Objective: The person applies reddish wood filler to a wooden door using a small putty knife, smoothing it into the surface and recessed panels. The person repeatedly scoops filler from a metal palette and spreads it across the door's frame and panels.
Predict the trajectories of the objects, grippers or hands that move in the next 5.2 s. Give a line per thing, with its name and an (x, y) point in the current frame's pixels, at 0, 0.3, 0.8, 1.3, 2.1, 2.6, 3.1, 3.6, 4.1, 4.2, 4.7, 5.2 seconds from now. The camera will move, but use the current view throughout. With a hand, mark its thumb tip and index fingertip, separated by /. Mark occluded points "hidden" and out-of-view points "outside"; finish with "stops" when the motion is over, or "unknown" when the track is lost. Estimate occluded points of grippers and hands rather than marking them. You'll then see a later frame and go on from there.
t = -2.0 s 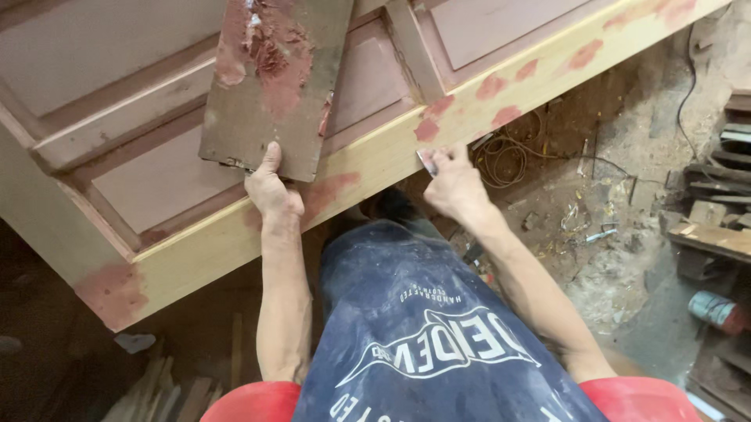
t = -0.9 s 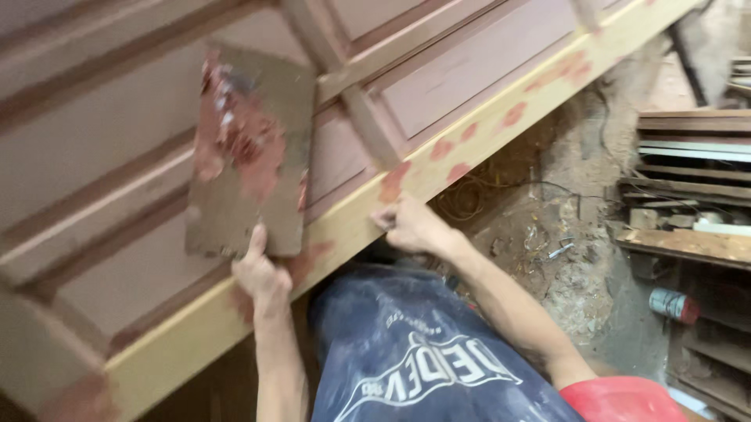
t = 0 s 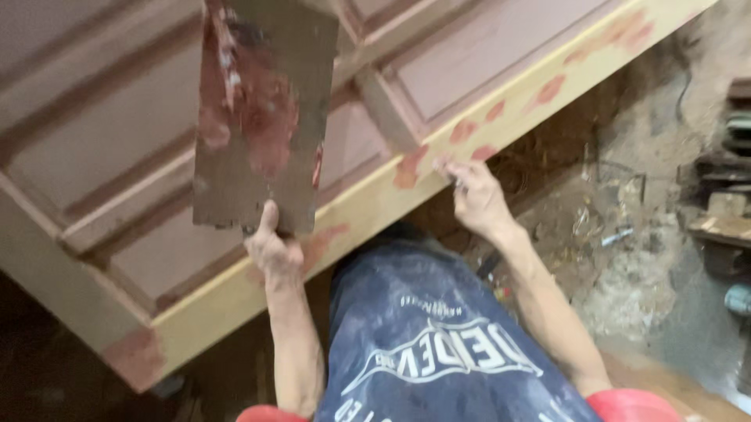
rectangular metal palette with red filler: (263, 113) (265, 133) (272, 122) (280, 139) (269, 126) (255, 69) (244, 103) (250, 126) (250, 121) (253, 121) (250, 104) (257, 86)
small putty knife: (451, 176) (426, 157) (414, 165) (402, 151) (303, 141) (419, 166) (410, 169) (402, 169) (390, 155) (397, 167) (393, 152) (398, 168)
left hand: (269, 206)/(258, 196) (270, 216)/(253, 202) (276, 213)/(258, 198) (284, 219)/(265, 207) (266, 205)/(245, 194) (249, 156)/(240, 143) (252, 142)/(237, 133) (255, 147)/(247, 143) (258, 144)/(250, 140) (258, 142)/(252, 140) (259, 139)/(248, 134) (263, 133)/(250, 128)
right hand: (458, 185)/(444, 169) (439, 175)/(432, 155) (428, 169)/(415, 159) (412, 162)/(392, 138) (332, 156)/(316, 139) (413, 168)/(415, 153) (409, 180)/(410, 157) (410, 181)/(405, 158) (402, 168)/(391, 149) (402, 170)/(388, 153) (405, 168)/(396, 149) (400, 173)/(392, 163)

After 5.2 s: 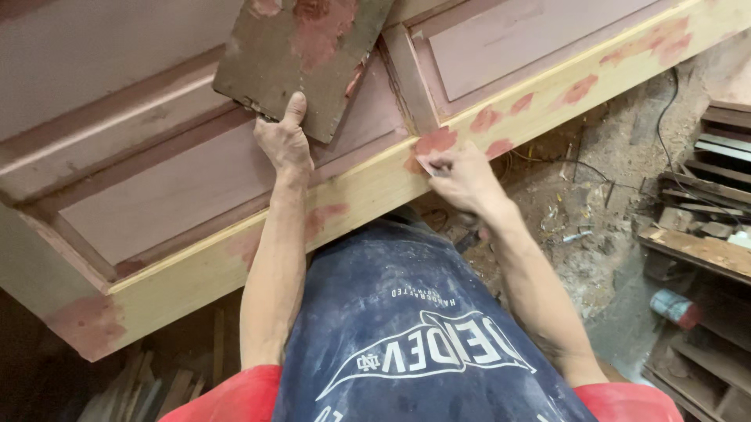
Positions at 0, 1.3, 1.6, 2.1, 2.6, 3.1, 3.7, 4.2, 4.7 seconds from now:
rectangular metal palette with red filler: (307, 42) outside (327, 7) (331, 30) (458, 56) (512, 65) (570, 93) (552, 28) (417, 38)
small putty knife: (432, 168) (459, 175) (471, 192) (502, 173) (541, 177) (569, 168) (576, 194) (581, 147) (501, 56)
left hand: (301, 95)/(285, 86) (312, 73)/(296, 55) (292, 74)/(286, 64) (278, 95)/(279, 82) (418, 106)/(407, 82) (477, 107)/(465, 89) (529, 116)/(519, 104) (508, 84)/(497, 75) (417, 102)/(403, 96)
right hand: (435, 173)/(426, 161) (463, 186)/(460, 177) (471, 200)/(471, 189) (496, 181)/(497, 173) (540, 181)/(535, 177) (568, 167)/(561, 166) (575, 192)/(571, 188) (580, 156)/(582, 135) (506, 75)/(503, 46)

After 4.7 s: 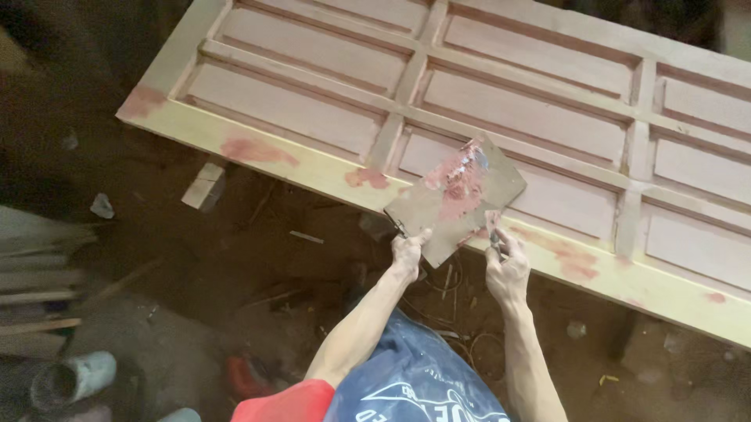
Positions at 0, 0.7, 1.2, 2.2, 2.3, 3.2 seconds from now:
rectangular metal palette with red filler: (455, 199) (471, 204) (483, 225) stops
small putty knife: (494, 232) (496, 228) (497, 215) outside outside (484, 258)
left hand: (429, 231)/(424, 224) (444, 256)/(438, 262) (396, 254)/(400, 254) (533, 387)/(530, 379) (542, 401)/(537, 393) (380, 387)/(373, 378)
right hand: (491, 246)/(498, 228) (490, 235)/(498, 223) (492, 224)/(498, 210) outside outside (490, 267)/(487, 248)

